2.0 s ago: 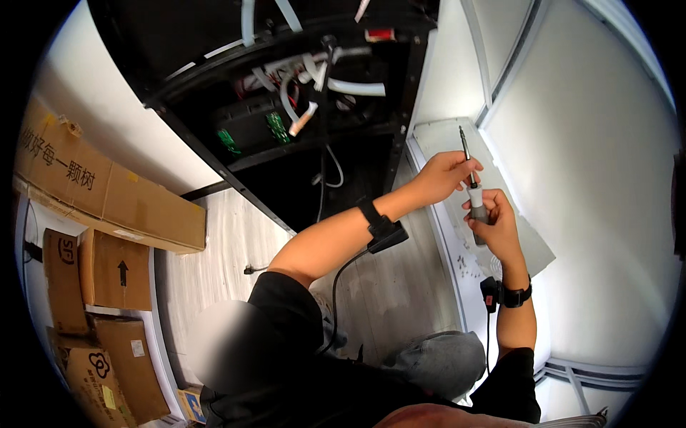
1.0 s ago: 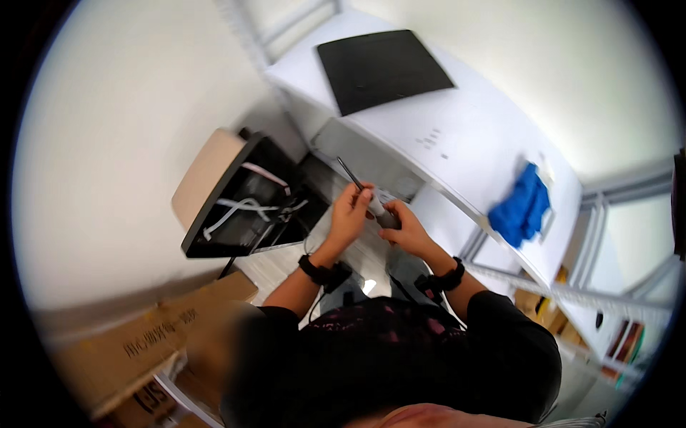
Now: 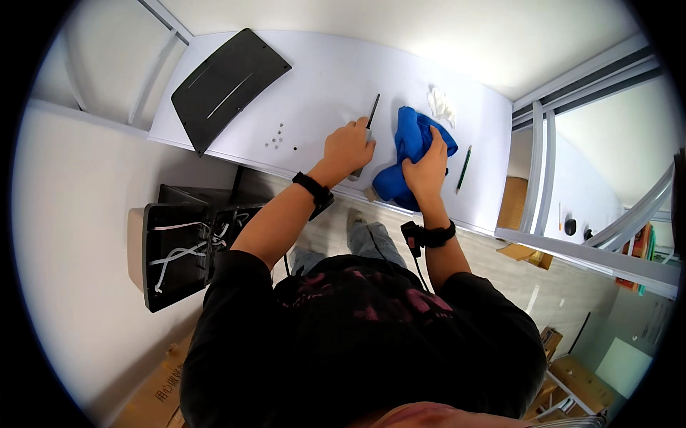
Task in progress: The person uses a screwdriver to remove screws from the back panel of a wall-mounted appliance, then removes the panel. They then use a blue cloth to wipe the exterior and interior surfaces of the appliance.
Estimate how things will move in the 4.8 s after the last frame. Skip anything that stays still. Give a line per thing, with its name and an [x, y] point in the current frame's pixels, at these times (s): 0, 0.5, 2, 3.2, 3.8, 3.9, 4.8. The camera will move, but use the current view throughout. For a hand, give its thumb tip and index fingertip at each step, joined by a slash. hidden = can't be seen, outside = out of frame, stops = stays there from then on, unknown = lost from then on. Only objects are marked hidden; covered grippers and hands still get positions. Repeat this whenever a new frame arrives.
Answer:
grey-handled screwdriver: [364, 140] hidden [346, 154] stops
blue cloth: [413, 153] [358, 133] [141, 242] [164, 209] [159, 211] [160, 209] [146, 280]
black and beige appliance: [182, 248] [182, 248] [165, 257] [165, 244] stops
left hand: [372, 142]/[363, 120] [347, 167]/[336, 102] [168, 297]/[155, 289] [160, 307]/[146, 299] [122, 361]/[109, 356] [124, 357]/[110, 352] [171, 295]/[162, 285]
right hand: [409, 156]/[433, 128] [373, 164]/[386, 114] [155, 240]/[127, 235] [165, 205]/[150, 193] [165, 209]/[145, 197] [164, 206]/[142, 189] [156, 282]/[143, 282]

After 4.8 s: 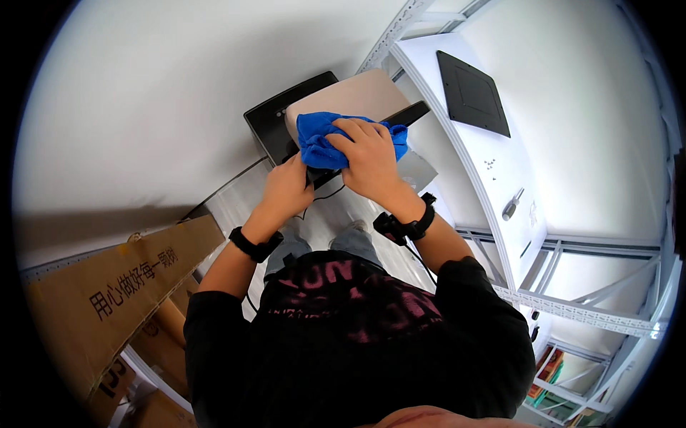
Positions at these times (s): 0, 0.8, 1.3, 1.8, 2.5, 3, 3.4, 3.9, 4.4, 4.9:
blue cloth: [334, 139] [318, 127] [396, 84] [353, 130] [421, 102] [423, 100] [358, 140] [308, 185] [417, 151] [361, 167]
left hand: [307, 181]/[308, 160] [309, 180]/[310, 162] [309, 178]/[309, 162] [302, 178]/[304, 161] [291, 177]/[295, 168] [291, 181]/[288, 173] [295, 203]/[282, 162] [294, 196]/[283, 171] [299, 185]/[287, 158] [320, 166]/[322, 138]
right hand: [352, 156]/[336, 138] [319, 139]/[305, 121] [402, 97]/[393, 78] [366, 146]/[352, 128] [422, 97]/[433, 80] [428, 106]/[436, 88] [371, 151]/[354, 134] [320, 197]/[304, 192] [417, 163]/[424, 144] [366, 169]/[361, 151]

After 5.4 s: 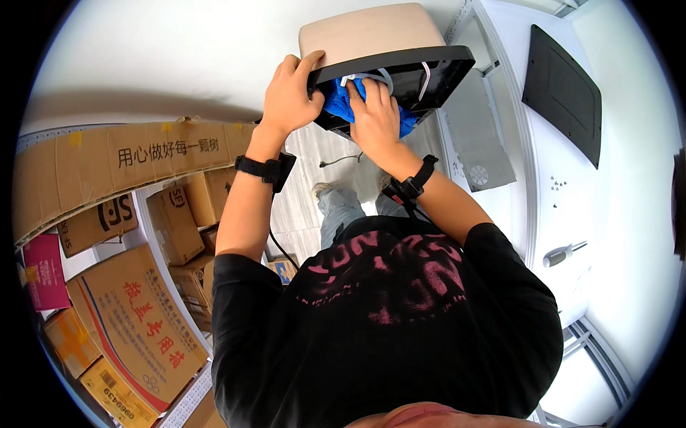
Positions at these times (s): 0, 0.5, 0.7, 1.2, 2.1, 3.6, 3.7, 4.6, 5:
blue cloth: [352, 104] [387, 117] [395, 114] [373, 96] [355, 103] [363, 112] [363, 112] [398, 98] [395, 88]
translucent white tubes with connector: [371, 76] [371, 76] [371, 76] [371, 76] [371, 76] [395, 80] [396, 80] [420, 65] [419, 70]
left hand: [314, 91]/[321, 55] [314, 91]/[321, 57] [324, 86]/[321, 54] [315, 85]/[322, 56] [325, 84]/[322, 54] [360, 80]/[357, 68] [360, 80]/[357, 66] [341, 69]/[370, 50] [331, 69]/[369, 49]
right hand: [358, 111]/[351, 83] [337, 113]/[331, 97] [345, 111]/[337, 94] [380, 103]/[373, 74] [360, 110]/[346, 84] [377, 120]/[369, 78] [377, 120]/[370, 77] [401, 99]/[403, 61] [405, 90]/[406, 66]

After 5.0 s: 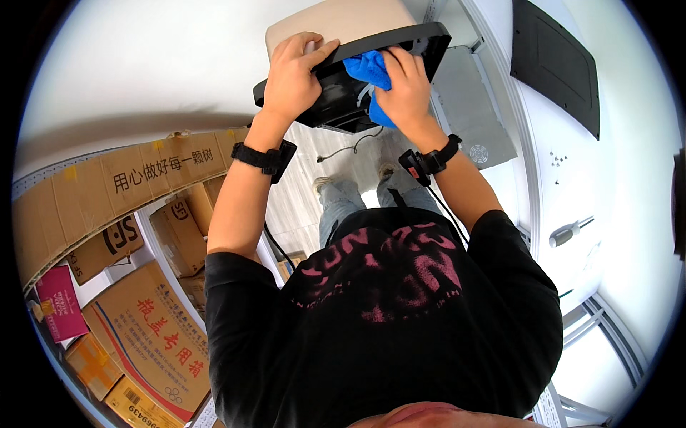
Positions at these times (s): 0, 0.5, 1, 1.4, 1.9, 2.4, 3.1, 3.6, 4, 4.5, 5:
blue cloth: [372, 77] [393, 98] [350, 84] [332, 105] [434, 89] [411, 71] [417, 72] [419, 74] [426, 101] [420, 78] [415, 81]
translucent white tubes with connector: [393, 55] [394, 62] [397, 56] [394, 64] [391, 71] stops
left hand: [302, 68]/[338, 41] [312, 67]/[339, 43] [310, 68]/[339, 44] [312, 68]/[338, 44] [370, 57]/[395, 21] [377, 38]/[409, 15] stops
right hand: [383, 78]/[380, 52] [343, 92]/[335, 79] [362, 90]/[349, 65] [344, 107]/[327, 88] [439, 96]/[448, 70] [420, 81]/[427, 55] [423, 92]/[432, 57] [428, 93]/[437, 58] [433, 119]/[438, 81] [428, 97]/[436, 61] [422, 99]/[431, 64]

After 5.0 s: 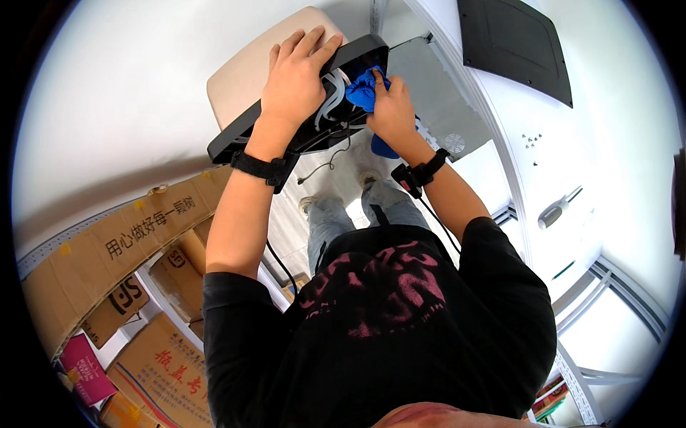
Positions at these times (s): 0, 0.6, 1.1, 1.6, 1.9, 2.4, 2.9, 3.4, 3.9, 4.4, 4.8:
blue cloth: [366, 94] [368, 98] [378, 123] [365, 105] [369, 107] [371, 120] [367, 110] [368, 112] [380, 128] [263, 169] [253, 168]
left hand: [314, 68]/[340, 35] [314, 69]/[342, 37] [310, 68]/[338, 36] [314, 70]/[339, 37] [313, 71]/[341, 37] [313, 71]/[340, 37] [319, 71]/[351, 36] [316, 75]/[343, 41] [308, 84]/[305, 51] [220, 153]/[214, 139] [222, 150]/[215, 135]
right hand: [376, 111]/[378, 73] [378, 111]/[380, 76] [389, 134]/[383, 103] [377, 118]/[375, 86] [379, 122]/[380, 90] [384, 131]/[378, 102] [377, 120]/[377, 92] [375, 122]/[379, 97] [385, 134]/[382, 112] [287, 170]/[252, 150] [275, 165]/[244, 144]

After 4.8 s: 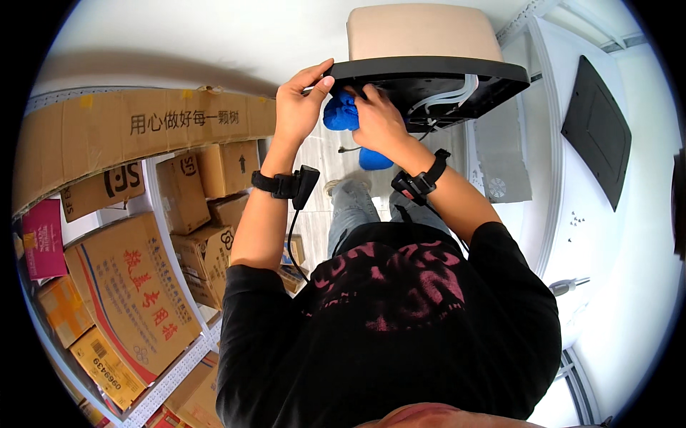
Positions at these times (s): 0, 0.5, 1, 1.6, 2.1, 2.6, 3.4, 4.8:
blue cloth: [343, 114] [343, 119] [362, 122] [359, 139] [367, 147] [361, 127] [363, 134] [379, 131]
right hand: [365, 123]/[347, 88] [363, 126]/[346, 93] [381, 131]/[360, 100] [379, 142]/[357, 117] [386, 146]/[362, 132] [378, 132]/[358, 108] [379, 140]/[365, 124] [387, 145]/[378, 115]

